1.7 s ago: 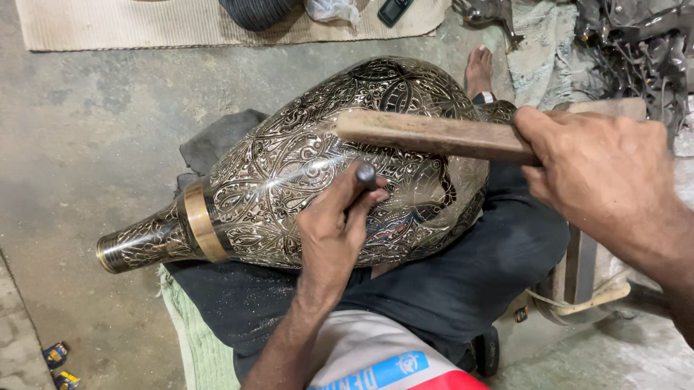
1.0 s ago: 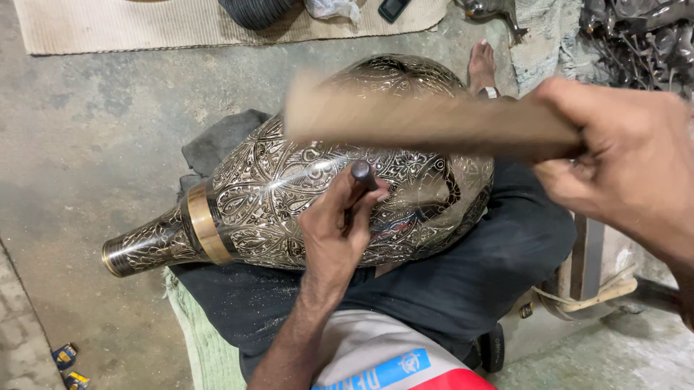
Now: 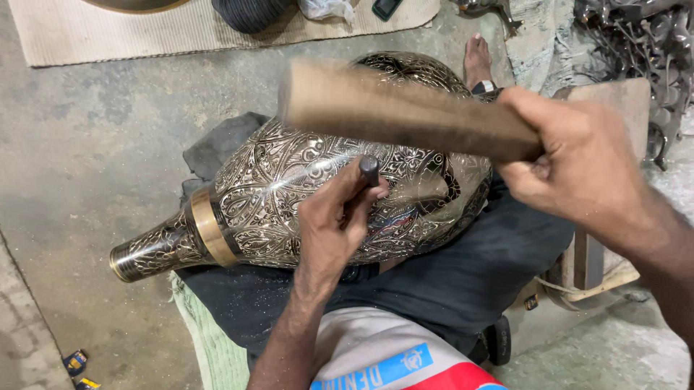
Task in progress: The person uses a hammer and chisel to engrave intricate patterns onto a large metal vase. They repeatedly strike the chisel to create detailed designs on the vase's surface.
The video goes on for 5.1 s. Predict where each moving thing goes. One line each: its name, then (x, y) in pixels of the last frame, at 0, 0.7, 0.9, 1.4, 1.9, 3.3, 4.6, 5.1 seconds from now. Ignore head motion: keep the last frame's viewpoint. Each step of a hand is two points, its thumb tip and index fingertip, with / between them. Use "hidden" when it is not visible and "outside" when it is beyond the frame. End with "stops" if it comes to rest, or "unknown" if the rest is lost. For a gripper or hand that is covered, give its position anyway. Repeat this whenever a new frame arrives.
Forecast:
wooden striking stick: (428, 116) (424, 148) (420, 158) (446, 119) (437, 163) (447, 147) (437, 133) (457, 144)
metal chisel: (367, 175) (378, 184) (376, 190) (381, 179) (380, 185) (364, 176) (368, 172) (376, 177)
left hand: (368, 188)/(374, 178) (376, 193)/(383, 174) (376, 195)/(382, 176) (376, 196)/(384, 173) (375, 190)/(384, 166) (372, 189)/(369, 160) (366, 184)/(369, 163) (371, 186)/(379, 174)
right hand: (520, 150)/(510, 124) (512, 169)/(505, 142) (513, 169)/(503, 142) (501, 166)/(499, 146) (510, 178)/(505, 157) (523, 160)/(522, 143) (533, 162)/(515, 135) (522, 157)/(522, 146)

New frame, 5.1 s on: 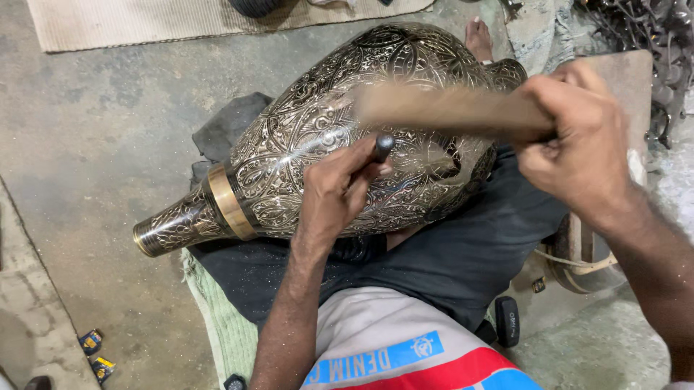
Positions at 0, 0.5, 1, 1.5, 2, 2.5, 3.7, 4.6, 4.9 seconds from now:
wooden striking stick: (461, 112) (456, 134) (493, 111) (478, 103) (463, 135) (502, 107) (480, 125) (475, 137) (493, 136)
metal chisel: (380, 151) (380, 159) (388, 148) (379, 145) (380, 148) (378, 148) (367, 157) (352, 187) (362, 160)
left hand: (375, 160)/(383, 147) (376, 165)/(386, 149) (380, 164)/(390, 144) (373, 161)/(381, 134) (375, 161)/(381, 140) (370, 160)/(377, 143) (375, 161)/(372, 150) (370, 166)/(365, 158) (364, 162)/(364, 154)
right hand: (527, 120)/(527, 109) (537, 137)/(529, 119) (534, 153)/(526, 132) (494, 168)/(496, 111) (505, 167)/(492, 116) (525, 180)/(518, 126) (579, 144)/(553, 98) (575, 151)/(553, 108) (596, 163)/(577, 121)

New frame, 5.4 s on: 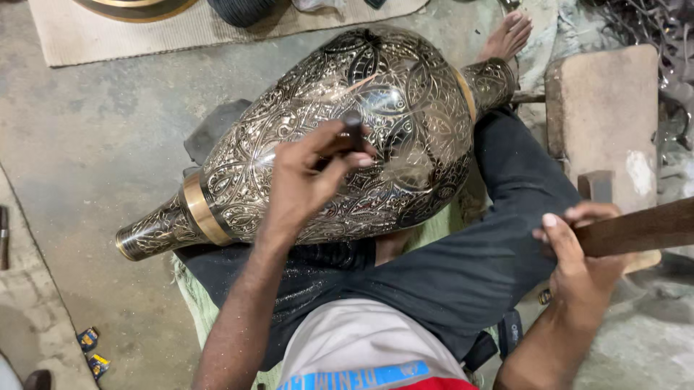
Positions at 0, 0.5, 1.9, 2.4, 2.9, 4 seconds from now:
wooden striking stick: (640, 230) (555, 113) (420, 106) (416, 120) (447, 89) (453, 143)
metal chisel: (352, 130) (367, 145) (364, 149) (372, 154) (382, 149) (390, 162)
left hand: (361, 153)/(359, 123) (366, 162)/(374, 132) (364, 163)/(373, 148) (367, 160)/(378, 144) (372, 163)/(384, 148) (384, 168)/(399, 148)
right hand: (555, 219)/(581, 215) (524, 187)/(536, 178) (520, 135)/(522, 107) (511, 145)/(506, 116) (517, 154)/(516, 127) (526, 170)/(514, 146)

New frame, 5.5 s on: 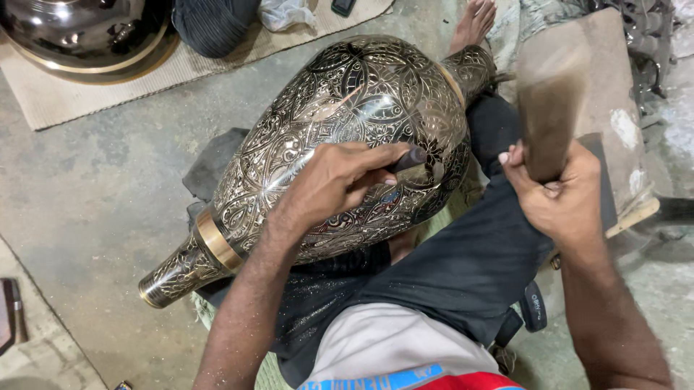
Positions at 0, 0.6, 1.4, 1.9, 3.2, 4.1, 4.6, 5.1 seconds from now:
wooden striking stick: (549, 110) (499, 136) (511, 163) (515, 166) (468, 165) (477, 151) (475, 146) (515, 139)
metal chisel: (407, 160) (413, 166) (418, 178) (421, 182) (398, 151) (398, 164) (407, 161) (410, 164)
left hand: (390, 177)/(405, 152) (384, 180)/(420, 151) (397, 191)/(422, 168) (382, 183)/(413, 177) (391, 168)/(410, 141) (389, 174)/(406, 145) (398, 179)/(406, 154) (403, 182)/(410, 159)
right hand: (519, 164)/(530, 147) (500, 180)/(509, 164) (494, 188)/(503, 181) (507, 208)/(513, 194) (491, 211)/(495, 189) (529, 164)/(534, 142) (538, 170)/(541, 152) (511, 179)/(518, 194)

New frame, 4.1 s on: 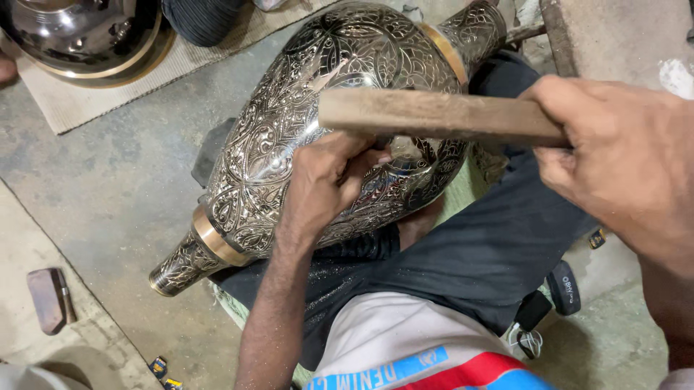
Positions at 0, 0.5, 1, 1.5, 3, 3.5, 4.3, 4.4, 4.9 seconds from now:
wooden striking stick: (455, 117) (458, 112) (504, 97) (516, 131) (473, 132) (604, 120) (477, 135) (559, 129) (506, 132)
metal chisel: (377, 142) (388, 137) (391, 140) (395, 146) (413, 140) (414, 141) (420, 146) (424, 144) (426, 150)
left hand: (371, 154)/(382, 121) (381, 158)/(385, 130) (386, 161)/(390, 135) (391, 163)/(400, 130) (399, 160)/(415, 130) (400, 161)/(416, 131) (402, 159)/(422, 133) (400, 163)/(422, 135) (404, 166)/(428, 135)
right hand: (519, 126)/(521, 98) (536, 132)/(536, 110) (504, 146)/(513, 163) (586, 147)/(582, 128) (506, 191)/(518, 170) (526, 180)/(538, 173) (511, 173)/(527, 170) (505, 182)/(522, 171) (503, 185)/(523, 176)

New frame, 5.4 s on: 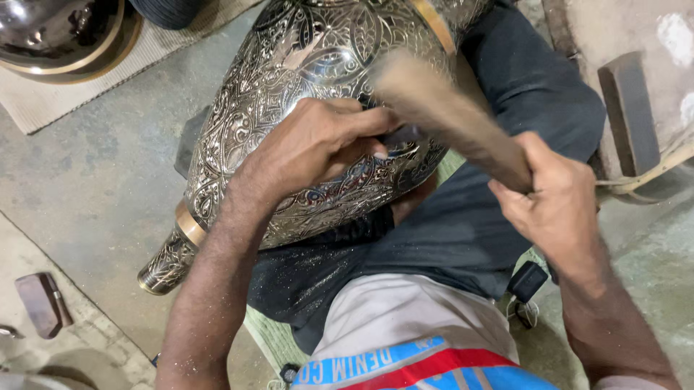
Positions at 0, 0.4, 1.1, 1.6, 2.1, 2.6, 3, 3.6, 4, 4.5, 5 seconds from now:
wooden striking stick: (461, 125) (503, 106) (627, 89) (676, 240) (663, 276) outside (646, 43) (426, 61) (398, 67) (328, 77) (258, 151)
metal chisel: (399, 134) (402, 132) (205, 95) (116, 197) (153, 192) (148, 196) (128, 231) (245, 162) (271, 161) (281, 181) (287, 179)
large engraved metal vase: (320, 119) (320, 119) (320, 119) (328, 115) (337, 117) (331, 118) (335, 123) (307, 153) stops
left hand: (380, 150)/(407, 117) (374, 147)/(408, 113) (242, 106)/(226, 86) (132, 195)/(114, 186) (167, 198)/(157, 185) (163, 201)/(152, 190) (148, 228)/(126, 222) (271, 181)/(238, 149) (293, 171)/(270, 149) (300, 178)/(277, 164) (299, 178)/(288, 169)
right hand: (494, 166)/(513, 158) (505, 162)/(520, 159) (545, 160)/(570, 154) (607, 226)/(647, 224) (607, 250)/(644, 251) (576, 210)/(606, 201) (563, 146)/(585, 128) (470, 109)/(476, 56) (480, 67)/(468, 35) (385, 25)/outside (325, 47)/(303, 53)

